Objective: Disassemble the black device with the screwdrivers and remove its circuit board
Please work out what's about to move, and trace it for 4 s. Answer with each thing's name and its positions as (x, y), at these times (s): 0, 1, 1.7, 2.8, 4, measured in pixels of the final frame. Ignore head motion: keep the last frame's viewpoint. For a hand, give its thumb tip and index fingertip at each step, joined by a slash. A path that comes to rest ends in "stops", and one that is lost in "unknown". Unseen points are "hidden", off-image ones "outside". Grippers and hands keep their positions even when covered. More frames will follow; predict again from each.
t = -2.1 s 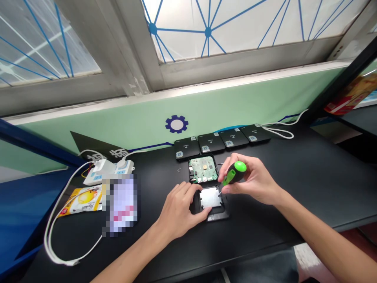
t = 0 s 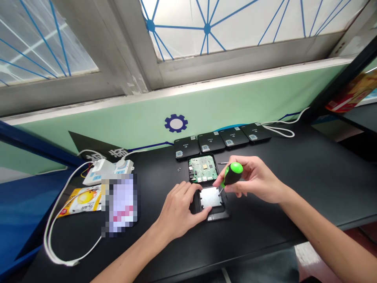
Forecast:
right hand: (223, 194)/(230, 183) (221, 197)/(235, 176) (222, 198)/(226, 181) (222, 193)/(224, 169) (221, 189)/(216, 180)

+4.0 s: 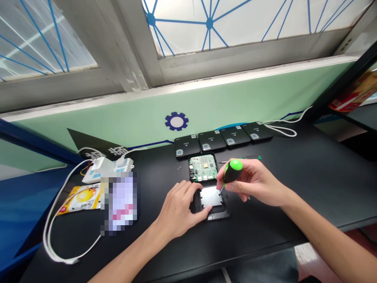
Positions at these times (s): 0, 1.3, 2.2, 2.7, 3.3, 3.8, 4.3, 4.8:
right hand: (223, 188)/(217, 180) (224, 186)/(219, 179) (224, 191)/(229, 176) (227, 186)/(220, 179) (225, 187)/(221, 182) (222, 184)/(218, 177) stops

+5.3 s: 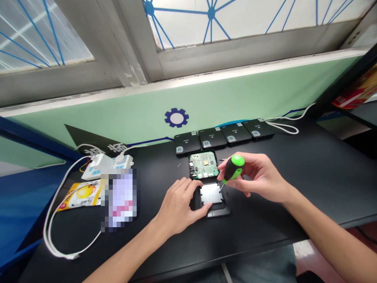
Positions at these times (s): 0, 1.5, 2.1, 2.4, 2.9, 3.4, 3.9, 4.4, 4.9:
right hand: (227, 187)/(219, 170) (225, 184)/(222, 174) (226, 184)/(225, 171) (226, 182)/(224, 174) (225, 184)/(223, 174) (225, 188)/(223, 172) (225, 183)/(223, 171) (226, 176)/(216, 166) (224, 184)/(220, 168)

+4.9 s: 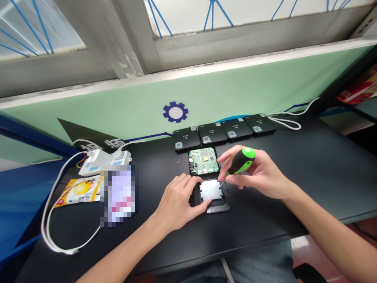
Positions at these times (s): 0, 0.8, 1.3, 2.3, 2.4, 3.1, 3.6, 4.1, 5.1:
green and black screwdriver: (237, 164) (235, 167) (232, 165) (235, 157) (238, 153) (250, 152) (246, 157) (244, 158) (245, 162)
right hand: (225, 181)/(220, 165) (223, 182)/(222, 173) (223, 180)/(223, 174) (231, 167)/(226, 157) (233, 163)/(229, 152) (249, 138)/(248, 138) (239, 147)/(240, 147) (237, 148)/(238, 149) (232, 160)/(236, 159)

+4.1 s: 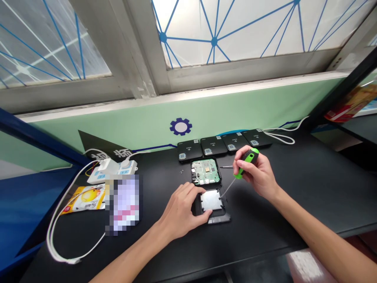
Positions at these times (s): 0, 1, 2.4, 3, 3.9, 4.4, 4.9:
green and black screwdriver: (243, 169) (243, 172) (233, 178) (235, 179) (234, 174) (235, 173) (231, 172)
right hand: (236, 160)/(237, 161) (232, 170)/(235, 169) (226, 191)/(228, 181) (230, 198)/(227, 172) (232, 187)/(223, 166) (228, 185)/(232, 172) (234, 180)/(227, 165)

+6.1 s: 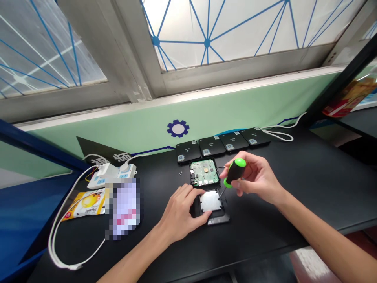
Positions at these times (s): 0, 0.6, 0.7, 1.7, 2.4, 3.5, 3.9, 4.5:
green and black screwdriver: (233, 174) (237, 174) (235, 174) (228, 171) (233, 170) (241, 166) (244, 164) (249, 161)
left hand: (206, 208)/(205, 196) (206, 209)/(205, 196) (206, 209)/(205, 196) (206, 209)/(205, 196) (206, 208)/(205, 196) (205, 206)/(204, 192) (214, 200)/(217, 197) (221, 195)/(219, 201)
right hand: (228, 186)/(231, 171) (227, 187)/(237, 171) (227, 188)/(235, 174) (234, 173)/(220, 165) (227, 177)/(228, 170) (238, 171)/(231, 164) (242, 166)/(235, 160) (248, 164)/(241, 157)

